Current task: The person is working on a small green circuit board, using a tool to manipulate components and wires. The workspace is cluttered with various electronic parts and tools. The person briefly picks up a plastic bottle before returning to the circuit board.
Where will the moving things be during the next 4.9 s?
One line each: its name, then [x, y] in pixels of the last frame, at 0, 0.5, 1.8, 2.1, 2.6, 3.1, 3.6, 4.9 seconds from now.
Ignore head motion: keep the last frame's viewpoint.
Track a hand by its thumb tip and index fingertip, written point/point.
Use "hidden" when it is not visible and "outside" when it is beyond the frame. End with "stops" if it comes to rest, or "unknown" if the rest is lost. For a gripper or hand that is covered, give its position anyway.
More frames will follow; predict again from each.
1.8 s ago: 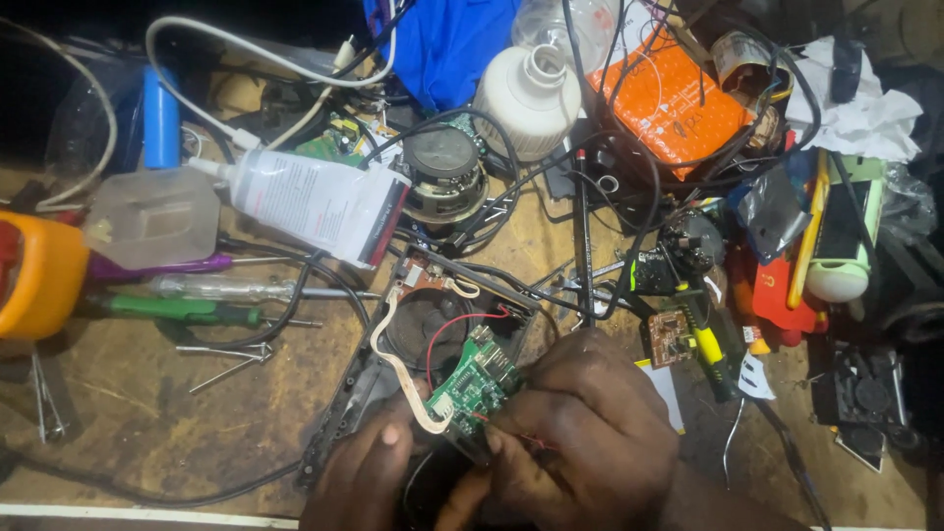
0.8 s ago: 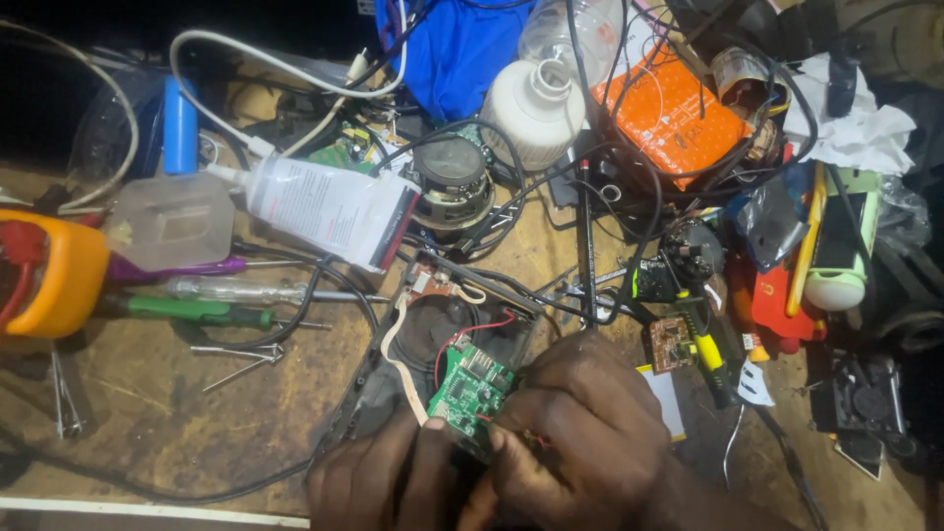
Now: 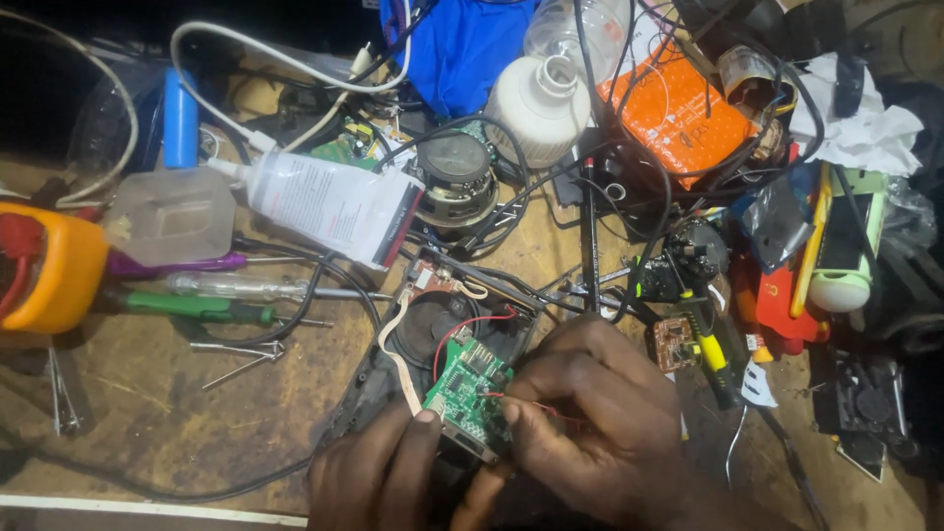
small green circuit board: [470, 389] [470, 388] [470, 391] [473, 392] [460, 394] [449, 404] [454, 394] [425, 427]
thin red wire: [546, 410] [539, 429] [542, 424] [548, 421] [543, 420] [540, 416] [533, 412] hidden
left hand: [501, 457]/[430, 419] [493, 457]/[430, 421] [492, 466]/[431, 422] [495, 467]/[432, 421] [483, 471]/[426, 411] [470, 478]/[419, 413] [477, 470]/[420, 408] [408, 511]/[431, 468]
right hand: [508, 402]/[512, 395] [492, 416]/[502, 404] [500, 395]/[512, 403] [509, 410]/[521, 403] [501, 410]/[522, 408] [500, 409]/[523, 402] [497, 407]/[521, 401] [439, 499]/[448, 466]

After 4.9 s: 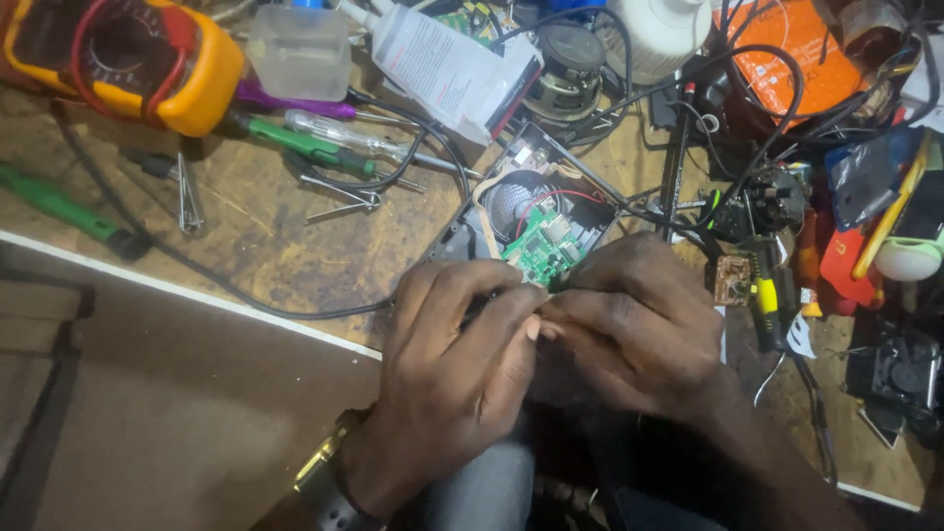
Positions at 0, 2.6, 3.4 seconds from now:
small green circuit board: [546, 251] [514, 304] [516, 302]
left hand: [523, 315]/[540, 292] [476, 332]/[491, 307] [484, 328]/[492, 304]
right hand: [542, 320]/[548, 300] outside outside

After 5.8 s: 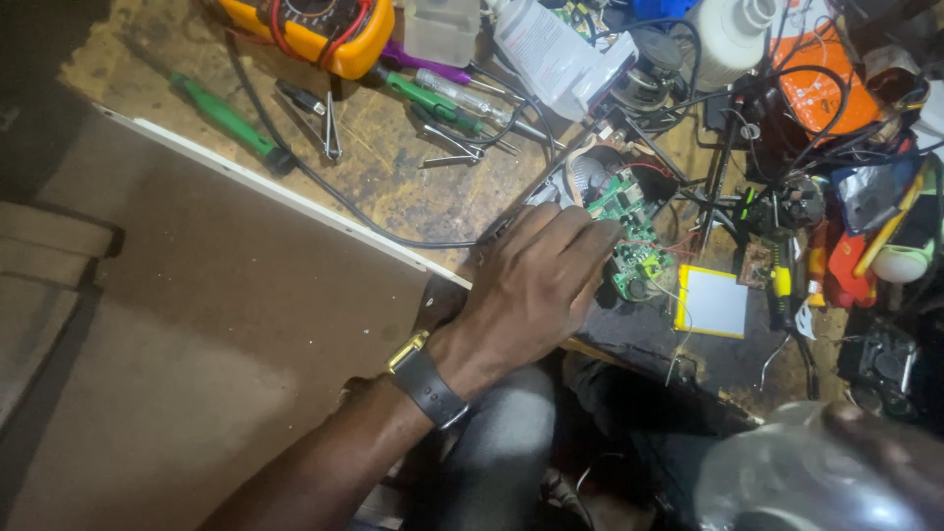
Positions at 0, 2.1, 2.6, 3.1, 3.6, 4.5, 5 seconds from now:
left hand: [601, 254]/[612, 232] [612, 259]/[613, 260] [630, 252]/[640, 251] [629, 263]/[641, 246] [592, 290]/[603, 262] [446, 192]/[460, 176] [489, 216]/[499, 194]

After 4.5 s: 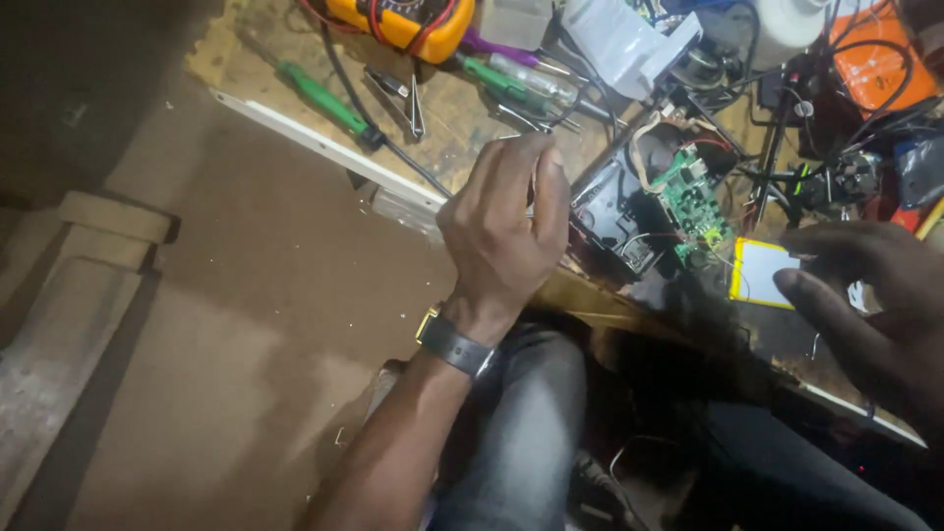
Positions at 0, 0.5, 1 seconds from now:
left hand: [549, 155]/[557, 143] [586, 177]/[590, 159] [635, 236]/[644, 197]

